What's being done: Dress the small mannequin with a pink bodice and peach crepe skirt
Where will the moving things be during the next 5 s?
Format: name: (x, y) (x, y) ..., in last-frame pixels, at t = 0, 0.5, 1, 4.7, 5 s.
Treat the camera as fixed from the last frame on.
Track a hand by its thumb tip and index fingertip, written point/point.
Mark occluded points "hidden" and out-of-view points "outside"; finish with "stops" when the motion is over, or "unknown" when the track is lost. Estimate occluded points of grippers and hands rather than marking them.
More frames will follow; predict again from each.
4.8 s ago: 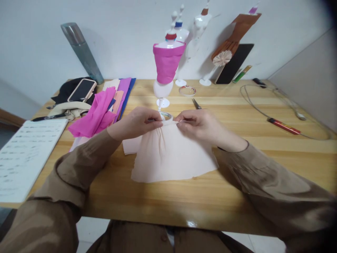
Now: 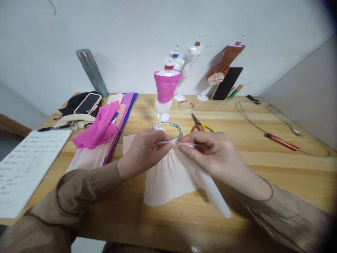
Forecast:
peach crepe paper skirt piece: (176, 176) (175, 176) (176, 176) (158, 169) (163, 167)
white double-sided tape roll: (167, 132) (168, 132) (169, 133) (160, 129) (162, 130)
left hand: (170, 143)/(167, 148) (171, 144)/(166, 148) (173, 145)/(168, 151) (160, 135)/(152, 144) (165, 141)/(159, 145)
right hand: (180, 146)/(179, 150) (180, 144)/(184, 150) (179, 144)/(189, 149) unknown

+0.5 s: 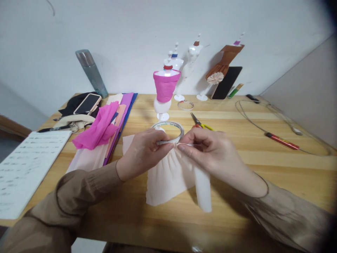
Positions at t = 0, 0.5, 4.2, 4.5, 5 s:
peach crepe paper skirt piece: (175, 176) (175, 176) (157, 169) (162, 167) (168, 169)
white double-sided tape roll: (168, 132) (169, 133) (159, 129) stops
left hand: (170, 144)/(166, 149) (172, 145)/(167, 151) (159, 135)/(151, 144) (165, 141)/(159, 145) (167, 140)/(160, 144)

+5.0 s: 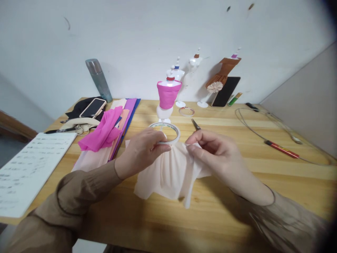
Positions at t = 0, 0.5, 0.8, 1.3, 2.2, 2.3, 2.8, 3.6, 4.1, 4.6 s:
peach crepe paper skirt piece: (170, 171) (167, 174) (170, 176) (171, 176) (170, 179) (171, 179) (173, 185) (173, 182) (172, 186) (170, 188)
white double-sided tape roll: (164, 134) (166, 134) (169, 135) (170, 135) (170, 136) (171, 137) (170, 140) (168, 145) stops
left hand: (169, 144)/(163, 148) (172, 145)/(166, 148) (174, 147)/(167, 151) (175, 148)/(168, 151) (175, 148)/(168, 152) (175, 146)/(167, 151) (175, 147)/(166, 157) (172, 153)/(161, 155) (174, 153)/(162, 156) (172, 152)/(158, 154)
right hand: (186, 146)/(190, 148) (182, 148)/(181, 152) (184, 147)/(183, 151) (183, 146)/(187, 151) (177, 145)/(194, 144) (177, 145)/(188, 138) (174, 146)/(174, 148) (177, 151)/(184, 150) (178, 150)/(181, 156) (179, 151)/(179, 156)

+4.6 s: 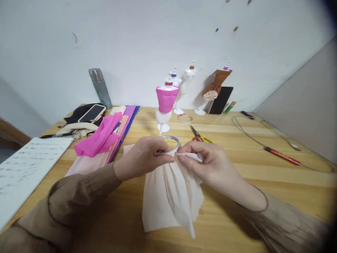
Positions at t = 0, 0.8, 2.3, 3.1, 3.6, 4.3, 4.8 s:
peach crepe paper skirt piece: (171, 195) (170, 196) (174, 192) (171, 194) (178, 178) (192, 204) (198, 181)
white double-sided tape roll: (167, 146) (167, 146) (167, 145) (167, 144) (162, 138) hidden hidden
left hand: (172, 157)/(157, 158) (174, 158)/(158, 159) (172, 158)/(163, 160) (178, 162)/(163, 166) (165, 145)/(158, 150) (173, 152)/(173, 162) (162, 134)/(161, 150)
right hand: (179, 155)/(179, 160) (177, 155)/(182, 160) (178, 154)/(179, 157) (177, 156)/(190, 156) (184, 147)/(176, 149) (182, 155)/(176, 154) (211, 117)/(184, 135)

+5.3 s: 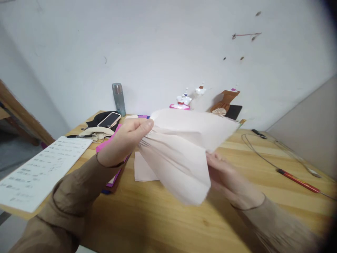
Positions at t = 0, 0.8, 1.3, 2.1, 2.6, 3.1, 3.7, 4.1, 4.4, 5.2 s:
peach crepe paper skirt piece: (182, 149) (173, 151) (173, 205) (170, 206) (173, 206) (172, 205) (171, 207) (171, 209) (173, 210) (174, 206)
left hand: (154, 121)/(149, 138) (150, 122)/(142, 135) (184, 179)/(162, 168) (187, 179)/(165, 169) (185, 182)/(165, 170) (183, 181)/(164, 170) (185, 183)/(165, 174) (182, 183)/(164, 174) (184, 185)/(165, 174) (185, 180)/(165, 170)

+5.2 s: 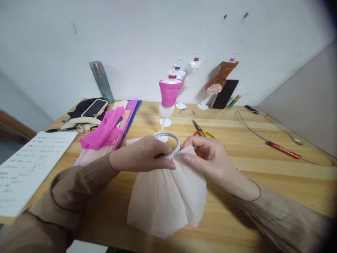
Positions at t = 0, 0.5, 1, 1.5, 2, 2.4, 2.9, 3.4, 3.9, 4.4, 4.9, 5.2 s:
peach crepe paper skirt piece: (166, 195) (162, 191) (183, 198) (176, 197) (179, 204) (179, 207) (178, 207) (178, 206) (181, 206) (179, 207) stops
white double-sided tape roll: (166, 145) (168, 136) (171, 140) (170, 143) (170, 145) (170, 145) (171, 147) (170, 148) (171, 145) (172, 148) (175, 149) (181, 153)
left hand: (177, 166)/(155, 158) (175, 156)/(157, 154) (178, 167)/(158, 157) (181, 168)/(162, 160) (185, 173)/(163, 161) (186, 172)/(165, 163) (187, 174)/(165, 165) (187, 175)/(165, 166) (183, 165)/(165, 163) (180, 166)/(166, 167) (189, 177)/(167, 168) (192, 187)/(166, 171)
right hand: (179, 153)/(185, 158) (180, 174)/(170, 162) (196, 153)/(188, 154) (187, 152)/(184, 152) (188, 153)/(184, 152) (188, 153)/(184, 154) (191, 154)/(187, 155) (189, 156)/(187, 158) (191, 153)/(186, 156) (190, 155)/(195, 169) (196, 156)/(202, 164) (204, 133)/(208, 135)

